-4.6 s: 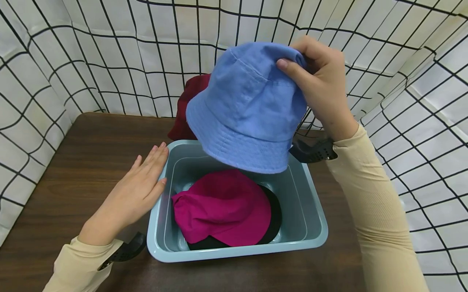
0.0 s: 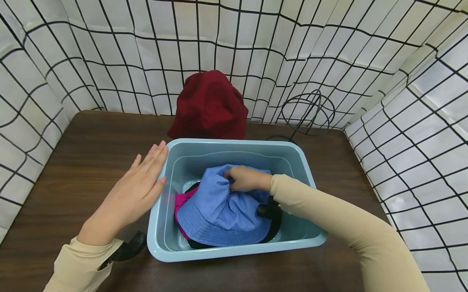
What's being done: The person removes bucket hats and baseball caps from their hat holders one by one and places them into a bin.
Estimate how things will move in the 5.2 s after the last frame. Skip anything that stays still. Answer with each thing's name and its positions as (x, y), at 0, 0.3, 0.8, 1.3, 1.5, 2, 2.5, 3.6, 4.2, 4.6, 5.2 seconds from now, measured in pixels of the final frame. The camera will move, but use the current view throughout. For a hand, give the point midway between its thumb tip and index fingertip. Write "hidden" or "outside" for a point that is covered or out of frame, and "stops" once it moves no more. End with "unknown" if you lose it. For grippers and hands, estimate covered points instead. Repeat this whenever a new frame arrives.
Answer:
right hand: (218, 188) (222, 185) (224, 178) (224, 163) (224, 155) (235, 121) (235, 104) (223, 90) (220, 91) (220, 89) (224, 79)

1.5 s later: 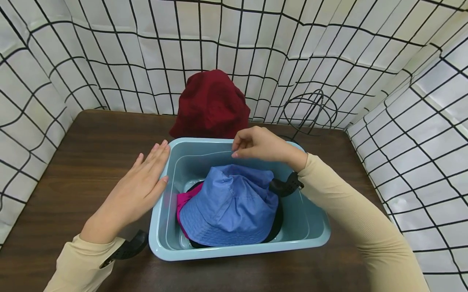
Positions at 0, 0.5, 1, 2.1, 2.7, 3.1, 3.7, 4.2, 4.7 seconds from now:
right hand: (225, 154) (237, 120) (237, 103) (225, 90) (221, 91) (222, 89) (226, 78) (222, 73) (212, 79)

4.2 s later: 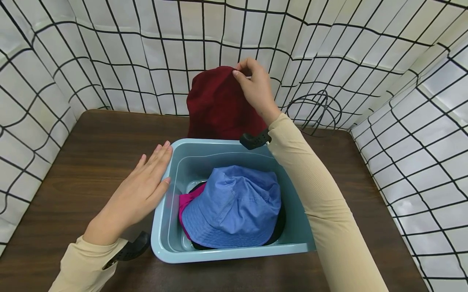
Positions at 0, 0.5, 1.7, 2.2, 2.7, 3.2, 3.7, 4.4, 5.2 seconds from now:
dark red bucket hat: (223, 105) (221, 107) (215, 108) (215, 108) (214, 104) (215, 107) (220, 108) (224, 106) (213, 100)
right hand: (225, 73) (215, 79) (212, 73) (209, 77) (220, 65) (212, 73) (222, 87) (227, 87) (210, 69)

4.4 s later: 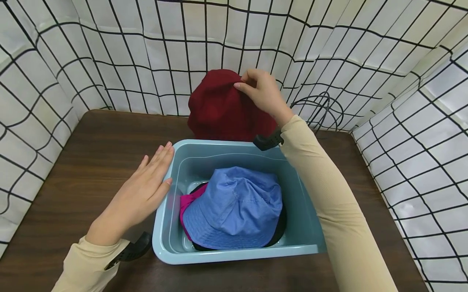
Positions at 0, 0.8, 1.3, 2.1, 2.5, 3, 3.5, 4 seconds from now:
dark red bucket hat: (227, 107) (216, 102) (207, 104) (215, 96) (211, 108) (214, 122) (214, 126) (213, 105)
right hand: (229, 88) (212, 70) (201, 74) (219, 59) (210, 71) (204, 89) (197, 104) (208, 74)

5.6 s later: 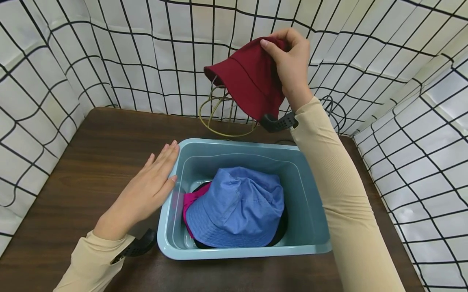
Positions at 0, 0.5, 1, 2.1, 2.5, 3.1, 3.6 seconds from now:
dark red bucket hat: (251, 78) (276, 79) (304, 100) (235, 198) (231, 198) (241, 202) (239, 204)
right hand: (256, 41) (279, 34) (313, 45) (220, 166) (211, 174) (239, 173) unknown

